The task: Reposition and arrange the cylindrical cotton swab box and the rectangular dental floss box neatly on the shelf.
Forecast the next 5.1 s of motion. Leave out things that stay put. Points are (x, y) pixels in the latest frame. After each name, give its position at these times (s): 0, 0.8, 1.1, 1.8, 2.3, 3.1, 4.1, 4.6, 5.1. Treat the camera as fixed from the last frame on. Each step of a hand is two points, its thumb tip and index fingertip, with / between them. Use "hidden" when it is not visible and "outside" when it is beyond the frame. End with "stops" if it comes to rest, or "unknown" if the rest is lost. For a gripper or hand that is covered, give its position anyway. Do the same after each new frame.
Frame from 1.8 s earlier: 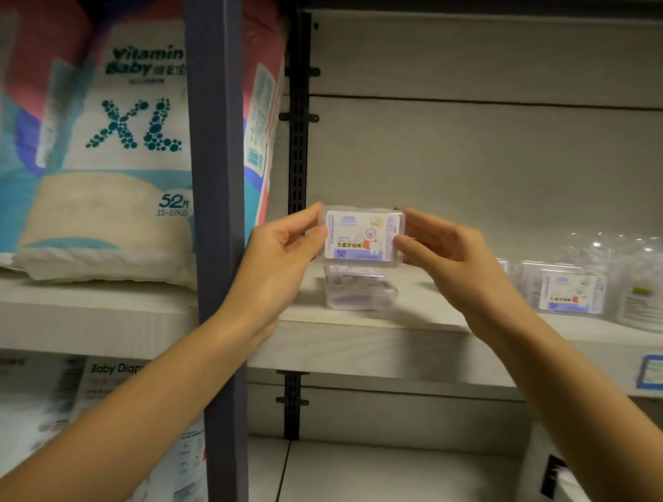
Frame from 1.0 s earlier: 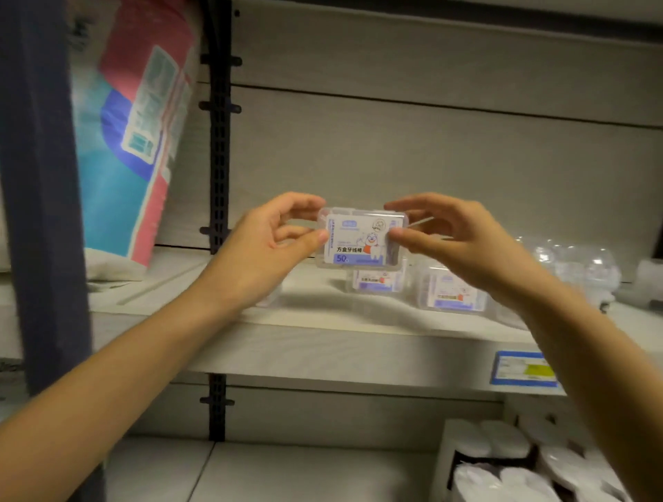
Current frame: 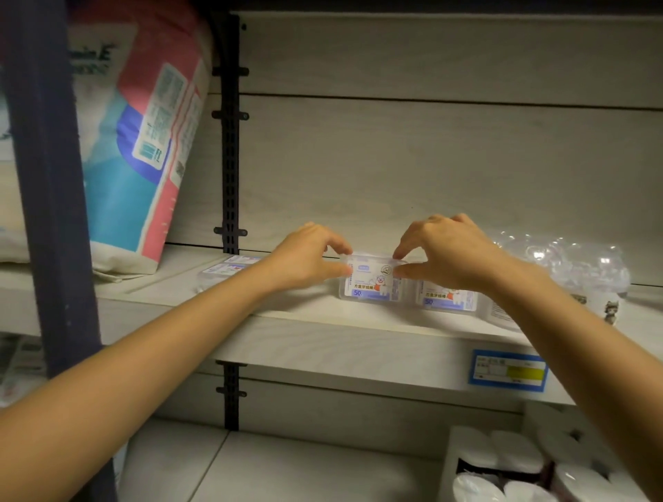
rectangular clear floss box: (220, 276) (220, 276) (217, 280) (193, 239) (352, 253) (446, 296) (460, 298) stops
rectangular clear floss box: hidden hidden hidden (250, 271) (250, 271) (250, 271) (250, 271) (241, 243) (249, 228)
left hand: (355, 262)/(356, 245) (195, 231)/(210, 239) (199, 236)/(224, 255) (169, 226)/(182, 207) (364, 276)/(370, 248) (426, 290)/(417, 270) (218, 220)/(224, 237) (196, 222)/(207, 215) (190, 199)/(206, 177)
right hand: (387, 266)/(388, 248) (251, 240)/(277, 281) (260, 256)/(274, 296) (231, 250)/(238, 220) (366, 264)/(371, 227) (458, 290)/(448, 266) (254, 232)/(270, 242) (252, 245)/(268, 230) (235, 200)/(256, 162)

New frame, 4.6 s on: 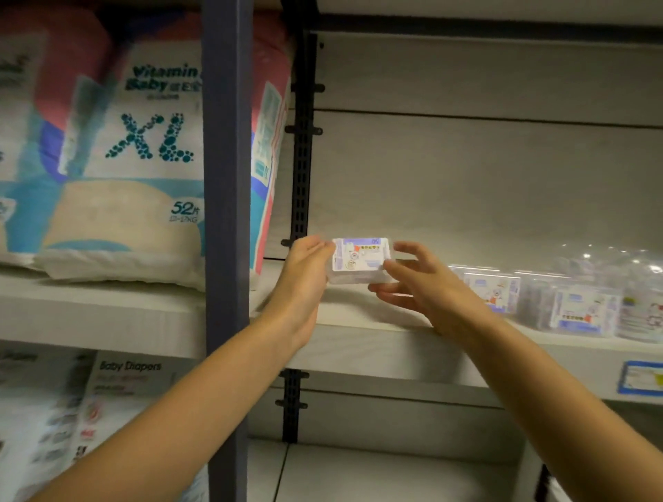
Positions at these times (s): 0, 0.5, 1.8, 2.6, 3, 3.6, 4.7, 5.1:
rectangular clear floss box: (359, 259) (395, 247) (501, 300) (521, 303) stops
left hand: (332, 240)/(330, 232) (363, 222)/(354, 198) (482, 291)/(473, 275) (651, 319)/(605, 335) outside outside outside outside
right hand: (383, 262)/(384, 246) (403, 222)/(411, 185) (517, 290)/(502, 264) outside outside outside outside outside

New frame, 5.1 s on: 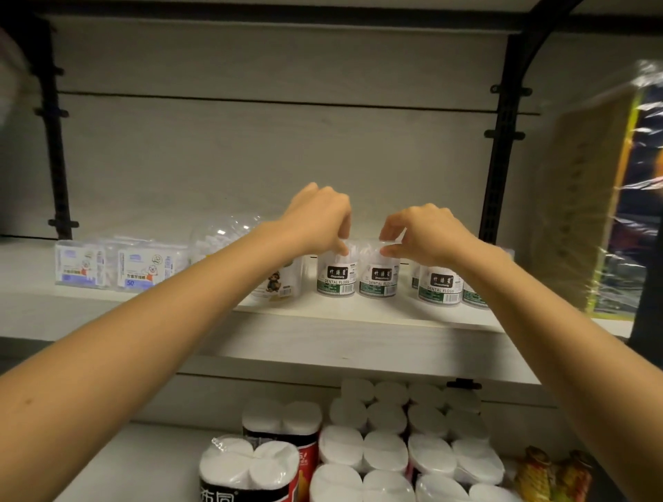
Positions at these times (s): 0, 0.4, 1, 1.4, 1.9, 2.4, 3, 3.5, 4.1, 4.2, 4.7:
cylindrical tub with black-green label: (440, 281) (440, 281) (439, 277) (444, 273) (408, 260) (338, 279) (331, 273) (340, 276) stops
cylindrical tub with black-green label: (478, 291) (478, 291) (507, 276) (517, 275) (494, 264) (393, 284) (377, 275) stops
cylindrical tub with black-green label: (415, 275) (415, 275) (415, 275) (415, 275) (415, 275) (415, 275) (415, 275) (415, 275) (435, 258) (443, 241) (409, 241)
cylindrical tub with black-green label: hidden hidden hidden hidden hidden hidden (484, 264) (484, 264) (486, 257) (497, 241) (483, 240)
left hand: (353, 246)/(348, 232) (345, 244)/(343, 233) (468, 248)/(440, 239) (470, 253)/(444, 235) (441, 234)/(415, 222) (359, 254)/(340, 235) (340, 244)/(340, 227) (414, 207)/(410, 207) (460, 238)/(436, 228) (469, 219)/(446, 212) (439, 212)/(418, 212)
right hand: (379, 249)/(380, 238) (374, 245)/(374, 235) (485, 246)/(488, 233) (487, 257)/(494, 236) (470, 238)/(465, 216) (382, 265)/(386, 244) (377, 250)/(374, 237) (476, 206)/(476, 195) (463, 240)/(470, 224) (471, 221)/(480, 205) (457, 207)/(455, 190)

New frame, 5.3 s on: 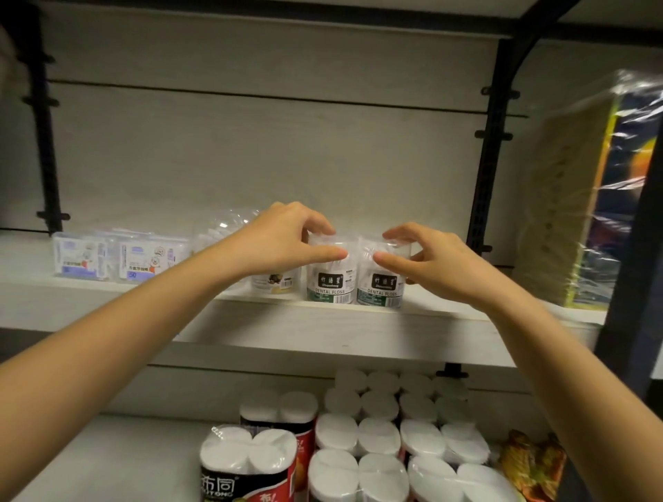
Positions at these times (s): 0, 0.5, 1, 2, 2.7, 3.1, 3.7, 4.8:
domed clear tub with green cartoon label: (276, 279) (276, 279) (276, 279) (276, 279) (276, 279) (268, 258) (268, 262) (277, 270)
left hand: (350, 252)/(340, 232) (344, 253)/(339, 230) (347, 257)/(340, 233) (357, 197)/(330, 227) (252, 166)/(236, 185) (222, 224)/(232, 210) (220, 230)/(225, 213) (244, 219)/(254, 214)
right hand: (370, 253)/(377, 231) (377, 257)/(377, 230) (379, 258)/(376, 235) (369, 185)/(363, 219) (311, 180)/(306, 176) (254, 234)/(267, 214) (242, 240)/(262, 218) (278, 227)/(276, 219)

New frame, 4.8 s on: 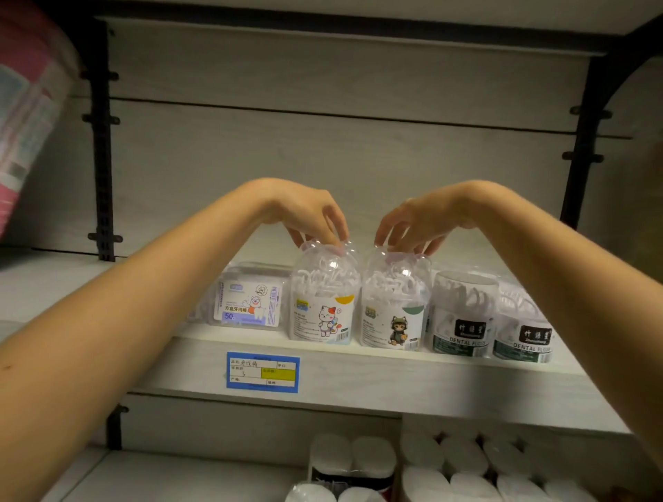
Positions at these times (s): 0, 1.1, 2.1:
rectangular clear floss box: hidden (181, 294) (163, 301)
left hand: (347, 251)/(350, 245) (157, 284)/(201, 250) (205, 258)/(229, 243)
right hand: (385, 261)/(373, 249) (182, 284)/(222, 257) (252, 278)/(273, 244)

